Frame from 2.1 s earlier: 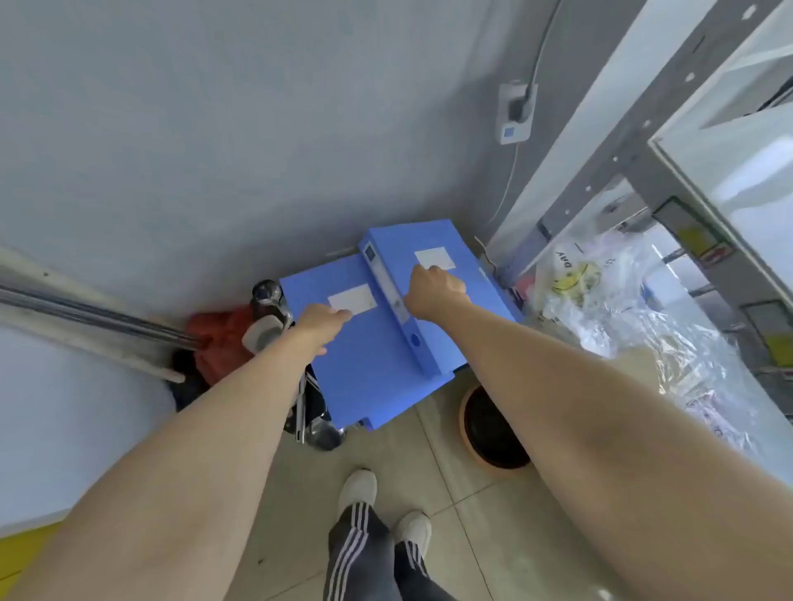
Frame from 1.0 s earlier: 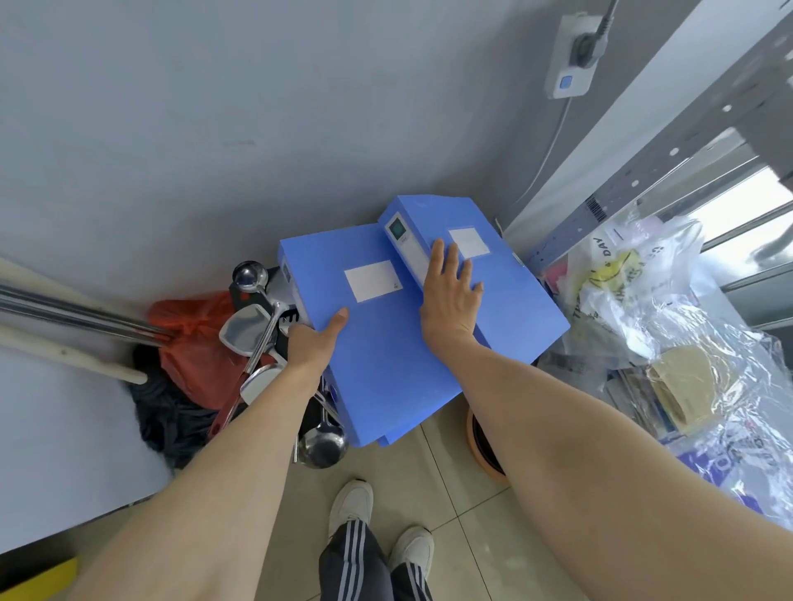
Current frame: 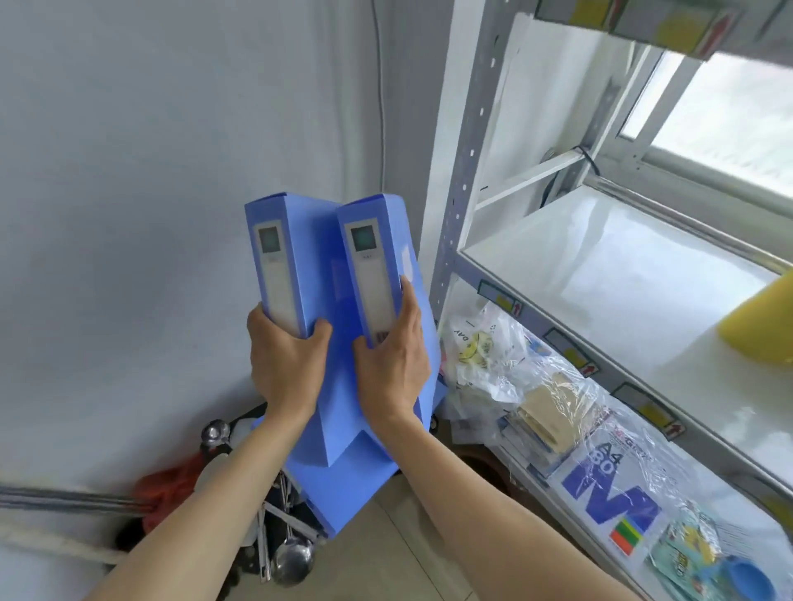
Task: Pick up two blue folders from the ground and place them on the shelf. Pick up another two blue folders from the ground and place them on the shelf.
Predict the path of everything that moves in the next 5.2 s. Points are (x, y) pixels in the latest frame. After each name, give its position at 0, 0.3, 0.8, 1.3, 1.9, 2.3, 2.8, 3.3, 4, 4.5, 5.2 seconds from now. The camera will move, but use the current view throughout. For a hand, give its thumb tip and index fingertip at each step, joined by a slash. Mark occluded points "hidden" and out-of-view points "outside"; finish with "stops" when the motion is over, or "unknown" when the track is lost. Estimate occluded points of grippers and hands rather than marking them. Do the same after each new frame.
blue box folder with green logo: (310, 316) (390, 270) (529, 191) (567, 165) (572, 155) stops
blue box folder with green logo: (392, 304) (489, 248) (617, 214) (636, 183) (628, 175) (619, 183) stops
thin blue folder with red logo: (341, 483) (341, 483) (341, 483) (341, 483) (341, 483) (341, 483) (341, 483) (341, 483) (306, 443) (307, 437) (299, 357)
blue box folder with green logo: (434, 397) (434, 397) (434, 397) (434, 397) (434, 397) (434, 397) (434, 397) (434, 397) (331, 383) (332, 375) (329, 323)
left hand: (318, 318)/(280, 309) (397, 289)/(350, 276) (524, 250)/(493, 223) (573, 199)/(542, 181) (586, 193)/(553, 169) (566, 207)/(530, 177) (338, 356)/(340, 362) (297, 455)/(279, 475) (313, 450)/(292, 458) (314, 446)/(295, 453) (315, 378)/(299, 372)
right hand: (363, 342)/(404, 277) (438, 317)/(527, 255) (544, 268)/(643, 236) (576, 217)/(659, 203) (574, 210)/(648, 200) (570, 234)/(646, 231) (392, 352)/(402, 340) (353, 438)/(348, 394) (366, 433)/(352, 392) (367, 427)/(355, 383) (356, 363)/(380, 335)

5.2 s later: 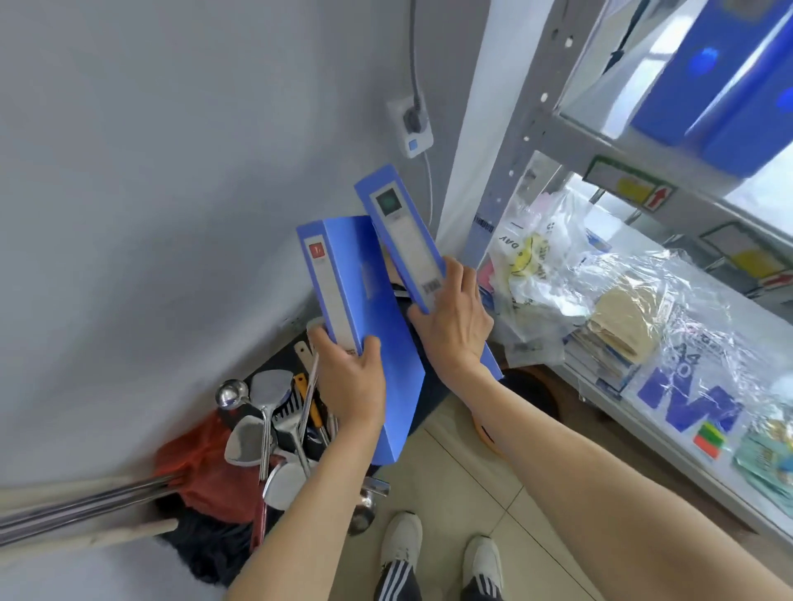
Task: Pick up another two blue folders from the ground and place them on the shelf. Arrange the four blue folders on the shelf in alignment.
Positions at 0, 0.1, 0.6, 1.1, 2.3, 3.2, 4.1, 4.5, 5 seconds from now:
blue box folder with green logo: (706, 68) (706, 68) (706, 68) (706, 68) (706, 68) (706, 68) outside outside outside
blue box folder with green logo: (762, 112) (762, 112) (762, 112) (762, 112) (762, 112) (762, 112) outside outside outside
thin blue folder with red logo: (365, 328) (382, 304) outside outside outside outside outside stops
blue box folder with green logo: (421, 266) (437, 247) outside hidden outside outside outside stops
left hand: (365, 336)/(340, 330) (379, 318)/(352, 310) (594, 310)/(551, 254) outside outside outside (742, 105)/(693, 68) (752, 111)/(710, 71) (779, 123)/(734, 66)
right hand: (414, 304)/(444, 260) (423, 296)/(465, 257) (647, 314)/outside outside outside outside (782, 112)/outside (778, 128)/outside outside

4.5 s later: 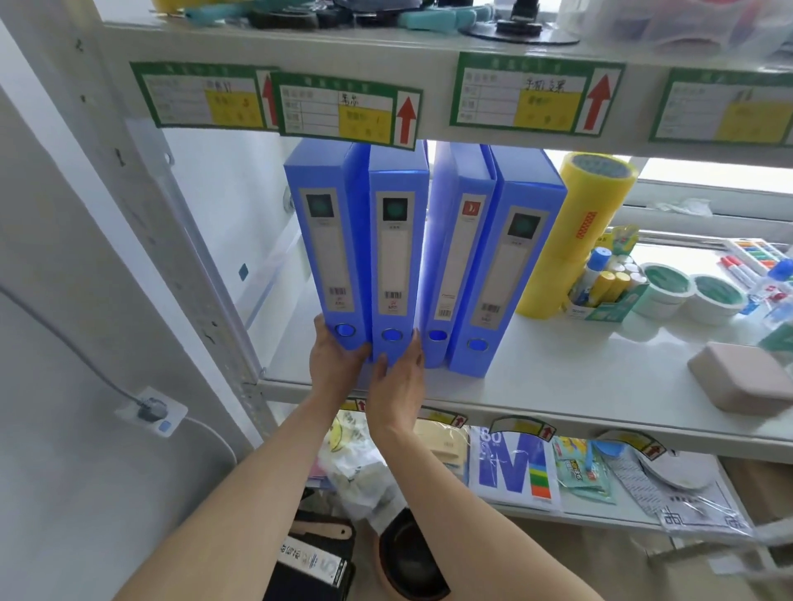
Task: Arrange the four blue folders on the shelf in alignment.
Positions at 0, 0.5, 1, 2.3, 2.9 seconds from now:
left hand: (374, 338)/(340, 318) (389, 345)/(349, 315) (390, 351)/(353, 316) (388, 342)/(356, 297) (390, 344)/(356, 297)
right hand: (388, 352)/(421, 325) (396, 361)/(417, 334) (454, 356)/(484, 321) (454, 354)/(463, 321) (449, 356)/(481, 314)

